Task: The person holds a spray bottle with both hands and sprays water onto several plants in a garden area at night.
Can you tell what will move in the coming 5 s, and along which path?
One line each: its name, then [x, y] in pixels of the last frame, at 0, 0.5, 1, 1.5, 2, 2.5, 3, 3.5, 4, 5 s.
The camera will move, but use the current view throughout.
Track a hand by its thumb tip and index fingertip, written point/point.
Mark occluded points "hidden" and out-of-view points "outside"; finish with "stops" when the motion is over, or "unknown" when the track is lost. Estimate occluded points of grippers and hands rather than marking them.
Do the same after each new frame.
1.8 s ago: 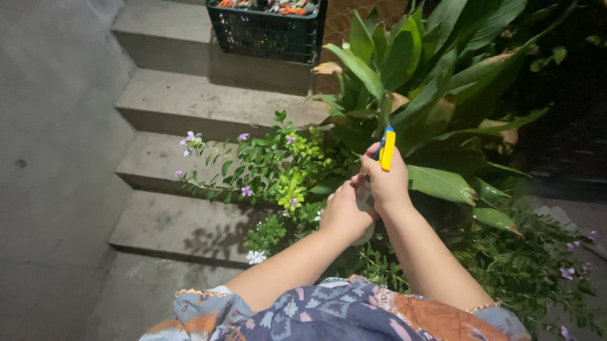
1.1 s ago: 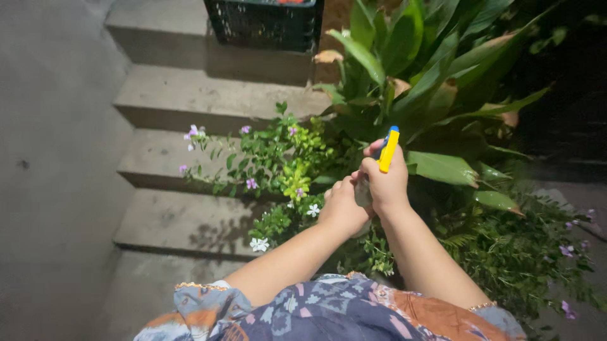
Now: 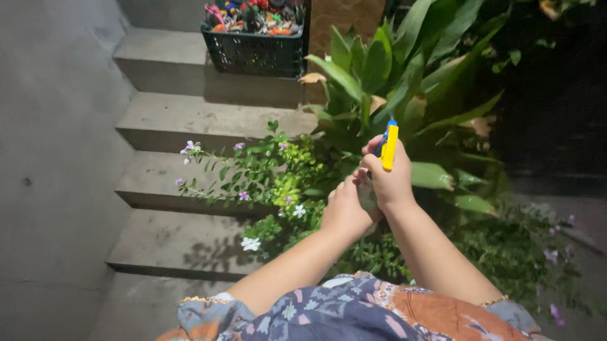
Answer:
clear spray bottle with yellow and blue trigger head: [368, 192] [433, 192] [441, 221] [445, 223] [445, 219] [438, 223] [409, 272] [415, 292] [477, 261] [531, 245]
left hand: [387, 205]/[360, 177] [460, 213]/[418, 180] [465, 232]/[425, 204] [465, 231]/[428, 206] [464, 229]/[426, 202] [454, 235]/[421, 206] [424, 285]/[391, 247] [429, 306]/[397, 266] [493, 276]/[456, 241] [544, 253]/[501, 229]
right hand: [366, 160]/[374, 145] [423, 160]/[431, 149] [425, 191]/[431, 181] [431, 191]/[438, 180] [433, 186]/[439, 169] [439, 176]/[441, 157] [404, 222]/[407, 199] [414, 246]/[419, 219] [478, 211]/[479, 195] [521, 204]/[522, 195]

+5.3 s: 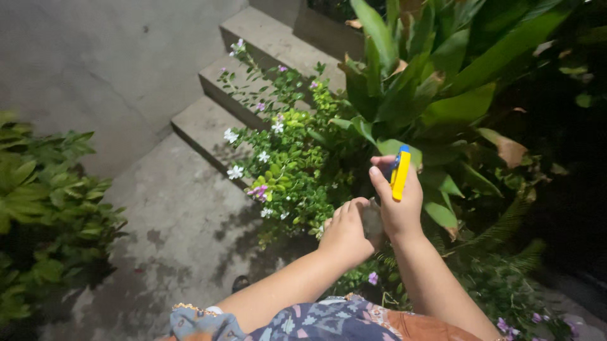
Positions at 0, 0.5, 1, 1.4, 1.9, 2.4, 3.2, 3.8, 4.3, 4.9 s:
clear spray bottle with yellow and blue trigger head: [374, 218] [352, 241] [295, 300] [268, 311] [324, 278] [379, 265] outside outside outside outside
left hand: [384, 236]/[366, 203] [366, 261]/[349, 221] [313, 322]/[298, 269] [284, 337]/[272, 283] [342, 308]/[320, 256] [395, 288]/[365, 248] outside/[287, 296] outside outside outside
right hand: [374, 172]/[383, 163] [357, 192]/[368, 180] [291, 254]/[306, 245] [262, 264]/[278, 256] [320, 224]/[338, 218] [374, 221]/[388, 212] outside/[237, 307] outside outside outside

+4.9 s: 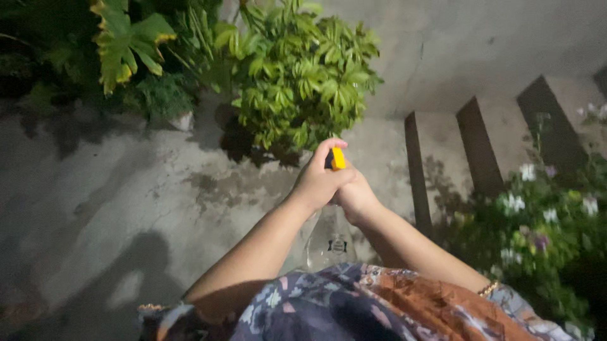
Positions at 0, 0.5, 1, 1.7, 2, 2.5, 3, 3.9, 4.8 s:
clear spray bottle with yellow and blue trigger head: [331, 224] [350, 163] [328, 129] [284, 97] [282, 96] [276, 100] [244, 95] [244, 69] [288, 43]
left hand: [353, 175]/[345, 147] [363, 115]/[345, 91] [341, 79]/[333, 73] [303, 70]/[302, 68] [307, 78]/[306, 68] [299, 76]/[298, 65] [264, 62]/[270, 65] [258, 48]/[266, 47] [288, 28]/[293, 29]
right hand: [326, 175]/[322, 164] [336, 126]/[330, 116] [318, 96]/[325, 65] [276, 32]/[270, 33] [254, 33]/[260, 39] [242, 40]/[254, 43] [208, 39]/[219, 43] [210, 11]/[219, 17] outside

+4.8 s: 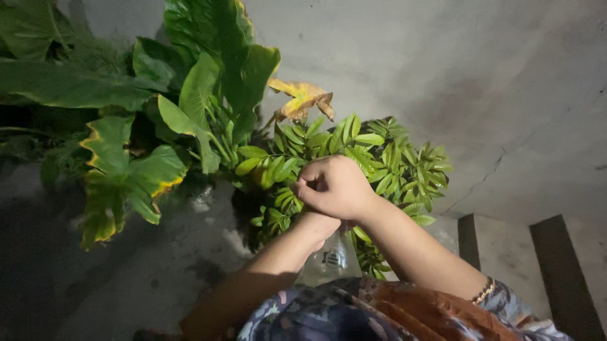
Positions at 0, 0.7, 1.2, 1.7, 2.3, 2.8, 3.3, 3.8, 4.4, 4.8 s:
clear spray bottle with yellow and blue trigger head: [336, 248] [288, 242] [237, 249] [203, 261] [198, 268] [215, 270] [283, 276] [347, 286] [394, 306] [404, 314]
left hand: [337, 193]/[343, 189] [307, 191]/[316, 189] [265, 198]/[276, 197] [243, 214]/[256, 213] [237, 220]/[249, 222] [255, 220]/[267, 222] [314, 220]/[323, 218] [373, 228]/[380, 222] [407, 246]/[411, 242] [420, 254]/[425, 253]
right hand: [298, 189]/[310, 190] [245, 175]/[257, 176] [184, 185]/[198, 181] [144, 194]/[157, 194] [137, 198]/[153, 199] [160, 201]/[175, 203] [252, 206]/[259, 203] [323, 217]/[333, 217] [380, 235]/[387, 237] [390, 243]/[396, 243]

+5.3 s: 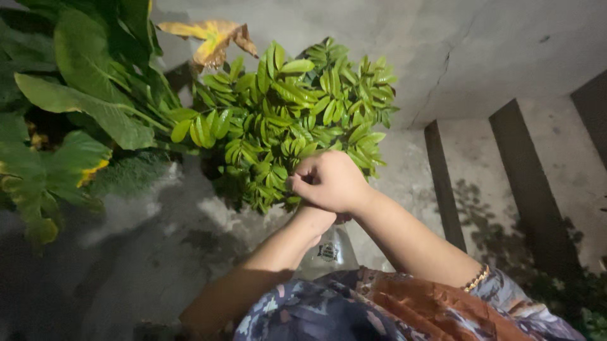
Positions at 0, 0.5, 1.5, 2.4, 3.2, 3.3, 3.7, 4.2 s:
clear spray bottle with yellow and blue trigger head: [329, 242] [325, 249] [215, 274] [154, 316] [193, 313] [212, 312] [299, 315] [353, 324]
left hand: [337, 183]/[344, 174] [328, 191]/[338, 186] [242, 211]/[253, 209] [187, 242]/[200, 239] [219, 238]/[235, 237] [234, 237]/[250, 236] [319, 238]/[330, 240] [365, 248]/[375, 238]
right hand: [293, 183]/[304, 184] [286, 190]/[296, 189] [155, 216]/[171, 214] [81, 266]/[101, 258] [113, 268]/[133, 258] [143, 263]/[162, 254] [245, 262]/[255, 251] [310, 270]/[319, 260]

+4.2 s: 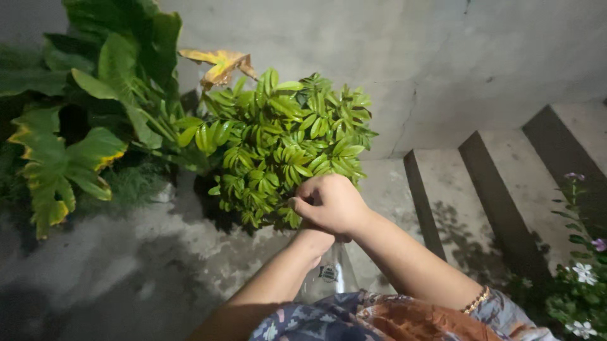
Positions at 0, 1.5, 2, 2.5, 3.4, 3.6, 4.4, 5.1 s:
clear spray bottle with yellow and blue trigger head: [331, 263] [350, 260] [348, 257] [345, 259] [277, 268] [252, 275] [199, 309] outside
left hand: [341, 208]/[350, 203] [357, 206]/[364, 211] [354, 202]/[362, 207] [351, 202]/[361, 200] [288, 204]/[298, 195] [268, 211]/[281, 205] [222, 234]/[238, 227] [191, 266]/[210, 256]
right hand: [295, 205]/[303, 203] [317, 200]/[325, 204] [313, 198]/[323, 201] [311, 200]/[319, 200] [232, 208]/[241, 204] [203, 217]/[212, 212] [139, 251]/[155, 243] [98, 286]/[120, 282]

